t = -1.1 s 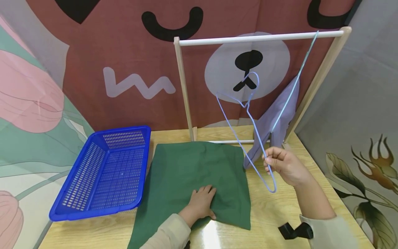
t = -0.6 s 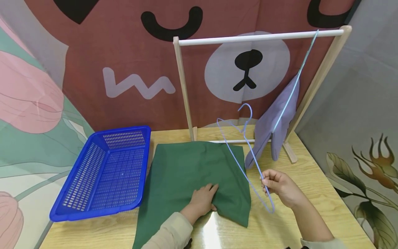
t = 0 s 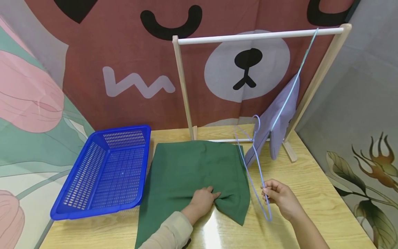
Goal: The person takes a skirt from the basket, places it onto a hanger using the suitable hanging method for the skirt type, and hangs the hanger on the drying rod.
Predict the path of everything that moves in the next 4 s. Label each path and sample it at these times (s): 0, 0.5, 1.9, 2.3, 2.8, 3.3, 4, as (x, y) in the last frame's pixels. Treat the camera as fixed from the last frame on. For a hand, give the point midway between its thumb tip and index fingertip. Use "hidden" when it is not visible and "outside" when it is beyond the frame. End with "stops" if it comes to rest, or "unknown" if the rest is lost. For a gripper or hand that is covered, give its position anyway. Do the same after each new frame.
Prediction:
green skirt: (192, 180) (191, 180) (184, 175) (181, 174) (179, 174) (177, 172) (183, 175)
lavender-blue wire hanger: (255, 166) (258, 172) (258, 178) (257, 179) (252, 178) (248, 178) (243, 179)
left hand: (218, 198) (218, 198) (202, 187) (197, 186) (195, 187) (196, 178) (207, 179)
right hand: (264, 190) (266, 195) (265, 204) (265, 204) (261, 204) (253, 203) (243, 204)

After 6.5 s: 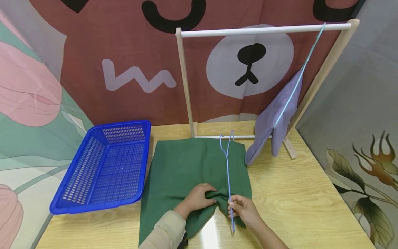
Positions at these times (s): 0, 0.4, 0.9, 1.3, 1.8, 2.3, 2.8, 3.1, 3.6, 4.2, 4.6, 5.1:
green skirt: (192, 178) (189, 182) (189, 182) (189, 182) (189, 182) (189, 182) (188, 182) (187, 182) (186, 183) (191, 205) (193, 203) (194, 202)
lavender-blue wire hanger: (228, 176) (225, 178) (220, 180) (217, 181) (217, 181) (216, 181) (216, 181) (215, 181) (212, 182) (207, 182) (204, 181) (201, 180)
left hand: (219, 196) (218, 191) (219, 179) (220, 178) (220, 180) (219, 180) (219, 180) (218, 181) (215, 182) (211, 182) (208, 182) (204, 181)
right hand: (230, 204) (227, 205) (224, 208) (222, 211) (233, 202) (253, 189) (248, 188) (248, 184) (246, 184) (246, 184) (247, 185) (249, 188)

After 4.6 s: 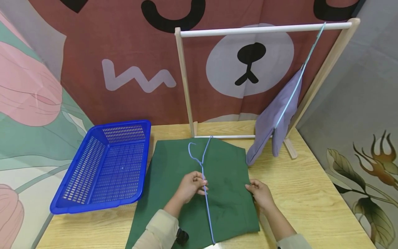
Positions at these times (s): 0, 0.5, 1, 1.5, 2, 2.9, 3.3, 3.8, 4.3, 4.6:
green skirt: (193, 203) (194, 202) (193, 201) (196, 197) (203, 190) (199, 190) (199, 191) (199, 189) stops
lavender-blue wire hanger: (204, 181) (200, 180) (199, 179) (198, 176) (197, 172) (206, 167) (207, 164) (210, 161) (211, 158) (214, 157)
left hand: (208, 182) (204, 181) (202, 181) (201, 176) (200, 172) (209, 169) (211, 167) (214, 161) (215, 157) (217, 154)
right hand: (247, 185) (249, 188) (251, 189) (253, 190) (253, 192) (243, 194) (230, 195) (217, 203) (214, 198) (221, 195)

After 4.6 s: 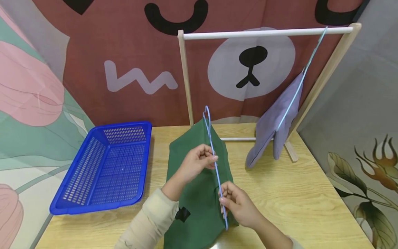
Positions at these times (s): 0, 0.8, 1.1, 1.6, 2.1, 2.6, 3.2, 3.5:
green skirt: (201, 188) (213, 183) (218, 181) (220, 172) (225, 166) (229, 157) (224, 147) (223, 140)
lavender-blue wire hanger: (215, 159) (230, 144) (233, 137) (231, 127) (231, 118) (235, 109) (230, 100) (228, 91)
left hand: (218, 156) (202, 131) (195, 119) (189, 107) (187, 94) (187, 86) (190, 79) (188, 79)
right hand: (222, 198) (243, 175) (249, 167) (247, 154) (250, 141) (253, 133) (248, 122) (247, 114)

